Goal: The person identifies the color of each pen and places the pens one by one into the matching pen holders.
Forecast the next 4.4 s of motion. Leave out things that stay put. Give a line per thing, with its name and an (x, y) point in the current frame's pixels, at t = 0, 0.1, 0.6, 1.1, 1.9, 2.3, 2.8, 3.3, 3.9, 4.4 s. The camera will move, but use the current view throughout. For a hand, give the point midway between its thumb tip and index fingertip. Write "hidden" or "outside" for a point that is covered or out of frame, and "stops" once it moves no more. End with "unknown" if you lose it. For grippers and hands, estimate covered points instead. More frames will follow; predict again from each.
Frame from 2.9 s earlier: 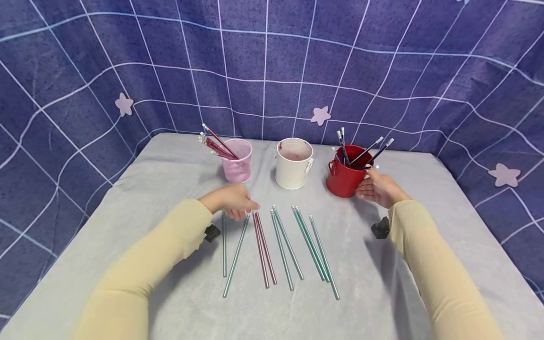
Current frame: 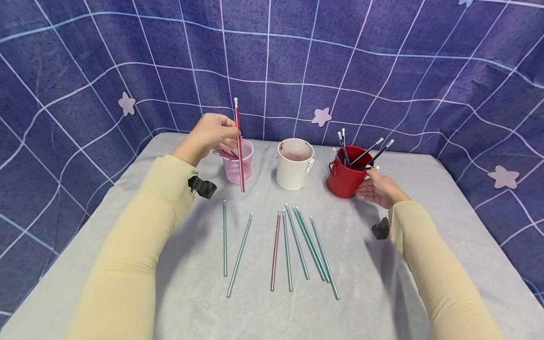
red pencil: (240, 144) (238, 139) (229, 123) (223, 120) (231, 135) (232, 135) (230, 143) (229, 149) hidden hidden
left hand: (233, 134) (231, 129) (221, 117) (215, 116) (224, 132) (226, 137) (225, 145) (221, 150) (216, 163) (255, 202)

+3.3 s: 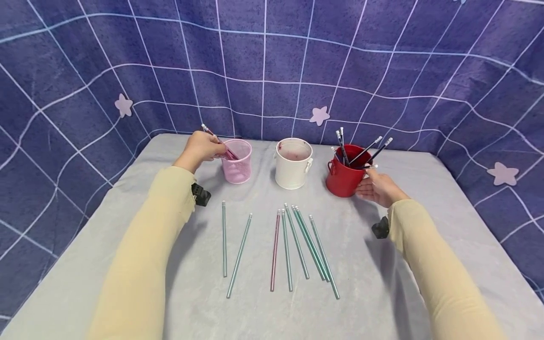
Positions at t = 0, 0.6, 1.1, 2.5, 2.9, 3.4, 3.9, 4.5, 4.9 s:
red pencil: (275, 250) (275, 250) (275, 250) (275, 253) (272, 250) (274, 209) (256, 143) (194, 85) (195, 101)
left hand: (218, 150) (213, 163) (252, 202) (272, 237) (271, 236) (272, 195) (250, 136) (187, 83) (191, 98)

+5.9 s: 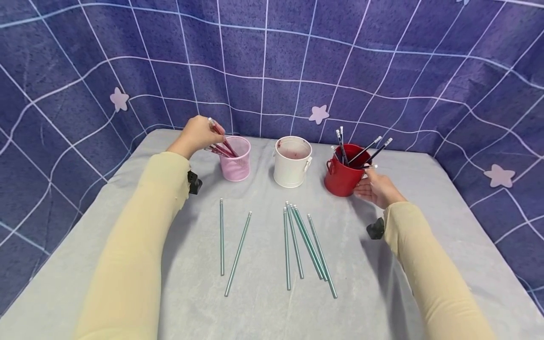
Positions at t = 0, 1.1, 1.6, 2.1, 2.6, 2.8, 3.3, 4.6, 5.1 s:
green pencil: (222, 237) (222, 237) (222, 237) (222, 235) (216, 234) (221, 224) (237, 182) (275, 132) (283, 144)
left hand: (217, 137) (205, 138) (220, 191) (211, 221) (216, 218) (222, 210) (229, 176) (266, 128) (277, 143)

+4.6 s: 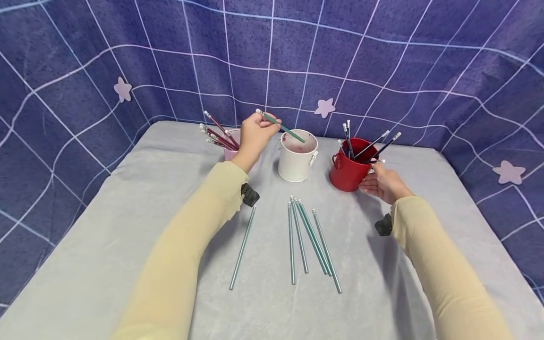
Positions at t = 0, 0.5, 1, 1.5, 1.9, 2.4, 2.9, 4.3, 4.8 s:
green pencil: (281, 127) (289, 139) (287, 147) stops
green pencil: (242, 247) (242, 247) (242, 247) (242, 247) (242, 247) (242, 247) (242, 247) (257, 140) (244, 109)
left hand: (271, 123) (283, 138) (279, 146) (266, 160) (250, 184) (212, 187) (224, 216) (252, 138) (230, 100)

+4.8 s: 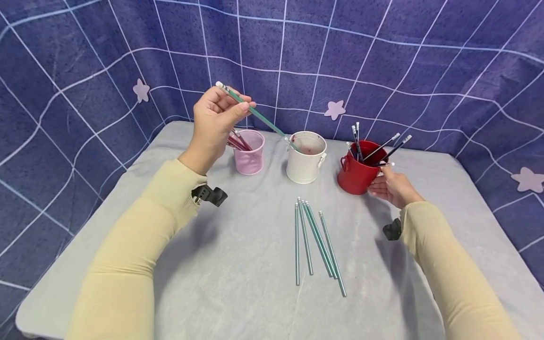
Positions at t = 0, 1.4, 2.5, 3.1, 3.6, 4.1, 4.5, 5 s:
green pencil: (252, 110) (277, 119) (292, 138) stops
left hand: (239, 102) (263, 115) (284, 140) (282, 142) (285, 160) (291, 199) (290, 218) (290, 222)

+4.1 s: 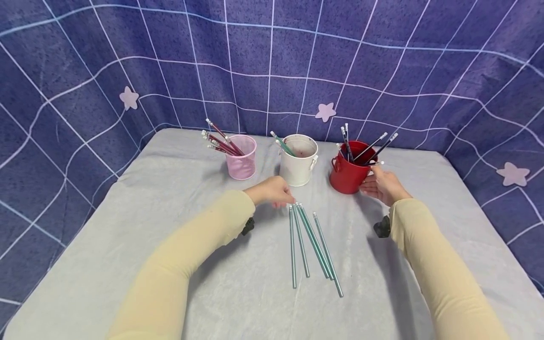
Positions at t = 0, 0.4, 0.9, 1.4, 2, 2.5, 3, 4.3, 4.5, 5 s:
green pencil: (292, 247) (292, 247) (293, 248) (274, 241) (267, 201) (275, 181) (286, 123) (292, 116) (293, 122) (293, 135)
left hand: (285, 203) (285, 222) (285, 226) (280, 223) (275, 186) (279, 165) (279, 112) (282, 111) (283, 116) (285, 131)

